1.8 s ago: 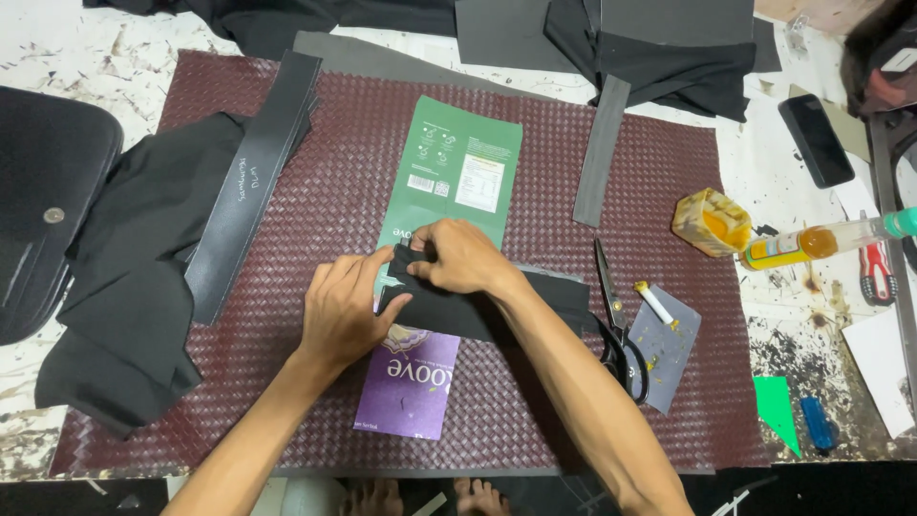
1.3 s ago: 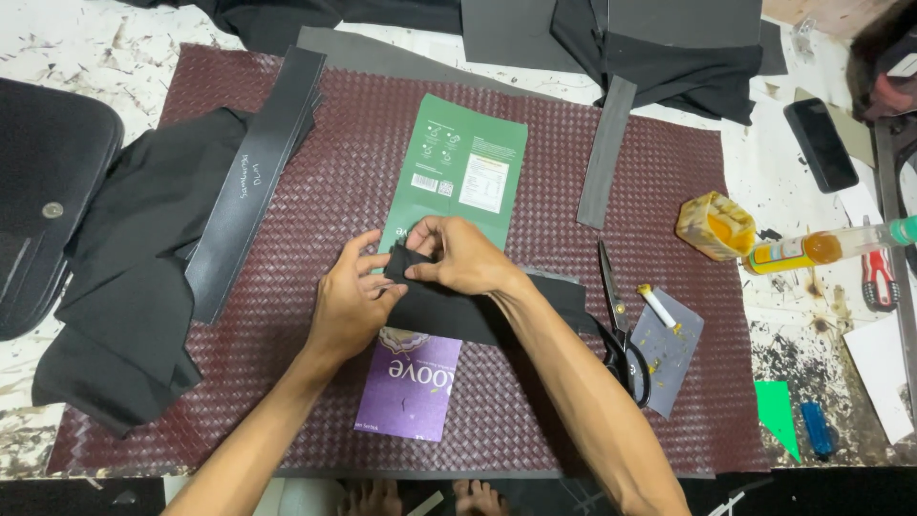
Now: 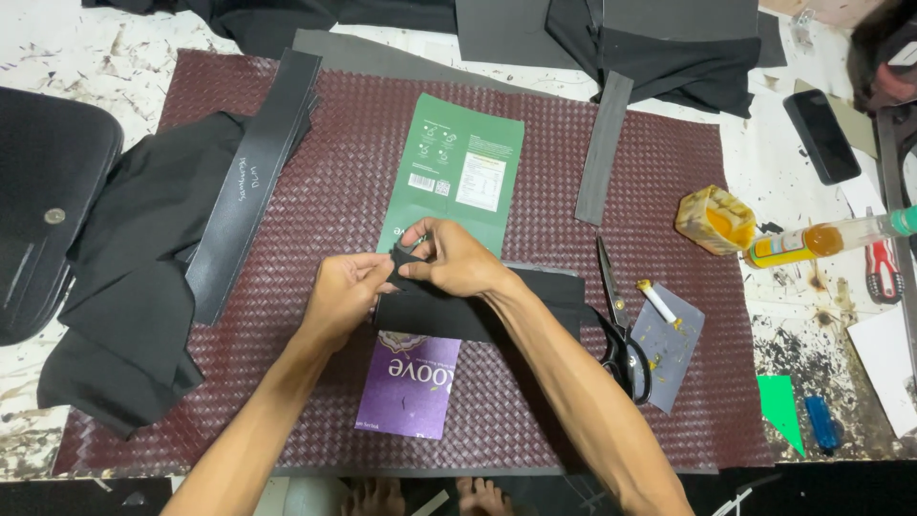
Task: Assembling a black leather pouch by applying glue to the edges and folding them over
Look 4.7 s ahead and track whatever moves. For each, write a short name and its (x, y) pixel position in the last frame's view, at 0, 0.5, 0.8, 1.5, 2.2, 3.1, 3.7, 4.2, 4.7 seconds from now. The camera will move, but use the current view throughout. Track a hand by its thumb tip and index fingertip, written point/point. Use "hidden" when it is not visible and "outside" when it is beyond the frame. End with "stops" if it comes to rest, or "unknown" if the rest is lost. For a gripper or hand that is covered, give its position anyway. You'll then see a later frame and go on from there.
black leather pouch panel with zipper: (481, 301) (483, 300) (484, 298) (484, 298) (487, 299) (493, 292) (499, 291) (497, 294) (494, 299)
left hand: (400, 265)/(401, 260) (402, 252)/(401, 250) (397, 253)/(393, 251) (399, 293)/(401, 253) (403, 258)/(408, 259) (406, 260)/(411, 262) (405, 268)/(415, 267) (420, 305)/(423, 268) (414, 274)/(414, 266)
right hand: (405, 274)/(405, 244) (412, 281)/(412, 246) (413, 283)/(410, 249) (405, 281)/(406, 241) (408, 287)/(400, 250) (413, 298)/(403, 243) (419, 299)/(405, 247) (415, 285)/(417, 227) (414, 273)/(419, 222)

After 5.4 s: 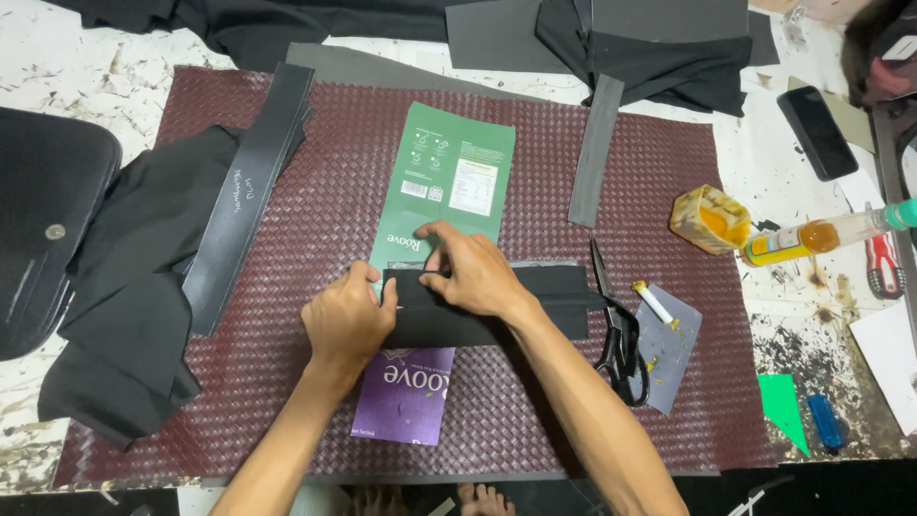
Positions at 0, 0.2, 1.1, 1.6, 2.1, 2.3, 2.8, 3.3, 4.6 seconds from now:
left hand: (390, 285)/(374, 286) (394, 293)/(398, 281) (413, 337)/(404, 280) (429, 339)/(423, 280) (439, 347)/(447, 292) (453, 357)/(458, 296) (467, 346)/(457, 280) (474, 342)/(454, 278) (487, 347)/(479, 281)
right hand: (425, 286)/(418, 237) (426, 282)/(424, 238) (430, 280)/(432, 233) (450, 288)/(447, 234) (462, 279)/(461, 238) (464, 279)/(463, 237) (464, 276)/(463, 234) (486, 279)/(478, 239) (512, 270)/(506, 230)

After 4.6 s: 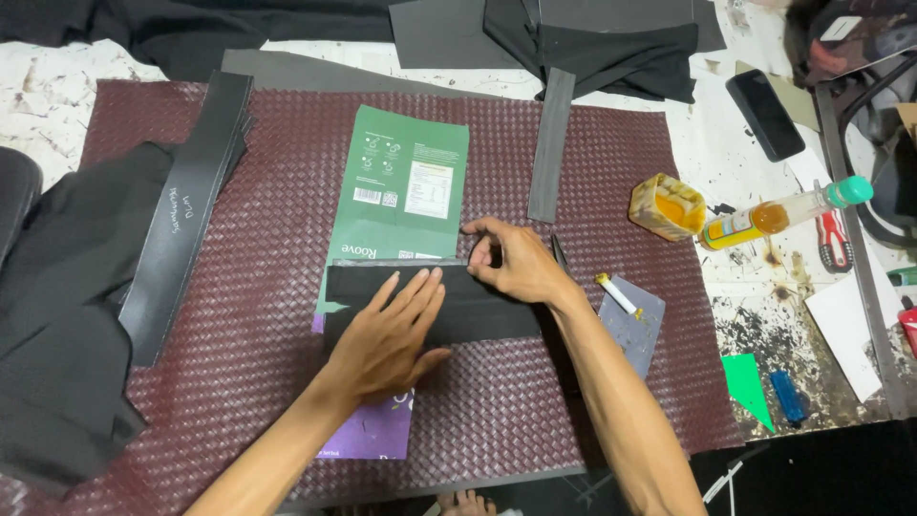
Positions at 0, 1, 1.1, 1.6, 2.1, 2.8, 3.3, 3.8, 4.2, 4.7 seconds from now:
left hand: (451, 353)/(439, 287) (362, 330)/(359, 287) (352, 329)/(348, 287) (353, 326)/(348, 283) (357, 325)/(337, 270) (361, 324)/(349, 271) (381, 332)/(371, 273) (411, 321)/(388, 267) (444, 326)/(436, 268) (483, 319)/(485, 271)
right hand: (473, 273)/(465, 232) (429, 324)/(418, 280) (404, 327)/(394, 282) (396, 330)/(381, 274) (382, 338)/(359, 272) (384, 333)/(372, 275) (409, 333)/(413, 274) (437, 335)/(443, 278) (440, 321)/(454, 255) (482, 316)/(490, 268)

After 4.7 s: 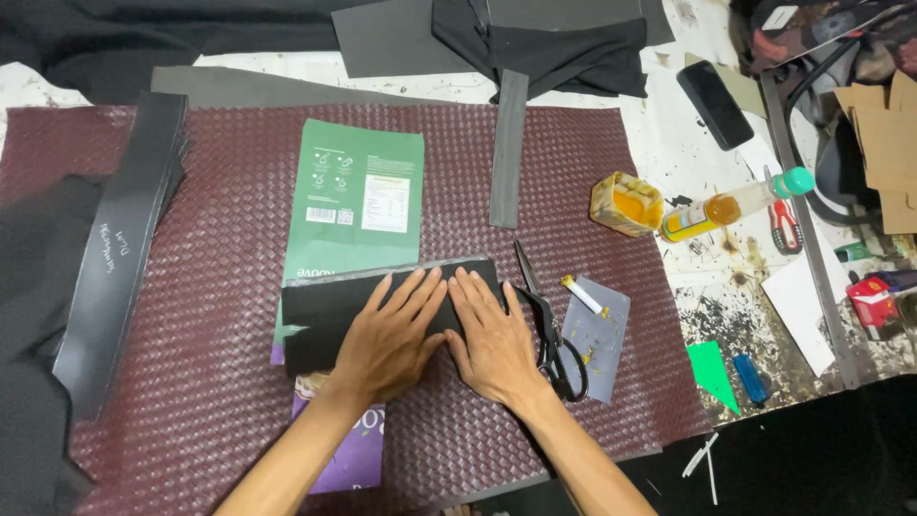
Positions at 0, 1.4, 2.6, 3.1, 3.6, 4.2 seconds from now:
black leather pouch panel with zipper: (393, 315) (395, 317) (395, 316) (392, 342) (391, 400) (417, 428)
left hand: (448, 338)/(446, 289) (346, 362)/(309, 308) (352, 315)/(343, 272) (373, 338)/(369, 309) (370, 364)/(382, 378) (362, 357)/(360, 318)
right hand: (447, 336)/(451, 286) (423, 329)/(432, 277) (477, 289)/(496, 248) (477, 290)/(476, 275) (474, 284)/(477, 235) (448, 464)/(437, 406)

